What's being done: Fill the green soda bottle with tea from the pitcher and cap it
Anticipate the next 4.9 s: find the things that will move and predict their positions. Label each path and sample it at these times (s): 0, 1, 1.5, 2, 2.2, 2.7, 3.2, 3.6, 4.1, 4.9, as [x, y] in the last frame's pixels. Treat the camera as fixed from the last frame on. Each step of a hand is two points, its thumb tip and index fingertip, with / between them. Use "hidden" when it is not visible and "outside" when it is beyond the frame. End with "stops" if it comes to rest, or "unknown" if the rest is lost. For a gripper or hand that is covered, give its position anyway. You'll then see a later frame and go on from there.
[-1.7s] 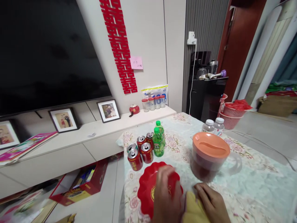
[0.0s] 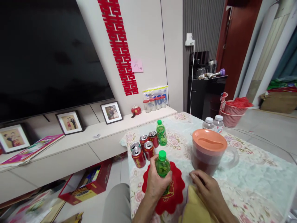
green bottle cap: [162, 155] [163, 158] [163, 160] [187, 167] [186, 172] stops
tea pitcher with orange lid: [207, 153] [207, 153] [207, 153] [207, 153] [207, 153] [207, 153] [207, 153] [205, 153] [205, 161] [190, 167]
left hand: [168, 171]/[159, 156] [175, 176]/[167, 161] [172, 174]/[164, 160] [169, 174]/[158, 161] [168, 173]/[158, 161] [169, 173]/[158, 162] [169, 174]/[157, 162] [169, 173]/[158, 160] [169, 174]/[160, 160] [171, 176]/[161, 160]
right hand: [190, 172]/[189, 179] [168, 165]/[164, 165] [167, 160]/[160, 160] [182, 164]/[181, 166] [183, 166]/[183, 168] [235, 169]/[236, 172] [230, 150]/[229, 157] [226, 146]/[236, 162] [229, 148]/[248, 167] [205, 146]/[223, 159]

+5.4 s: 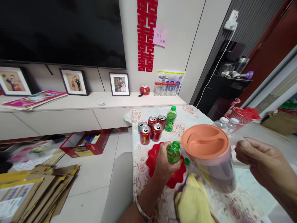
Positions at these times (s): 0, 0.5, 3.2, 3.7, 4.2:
right hand: [235, 140]/[238, 151] [231, 139]/[237, 151] [223, 133]/[229, 141] unknown

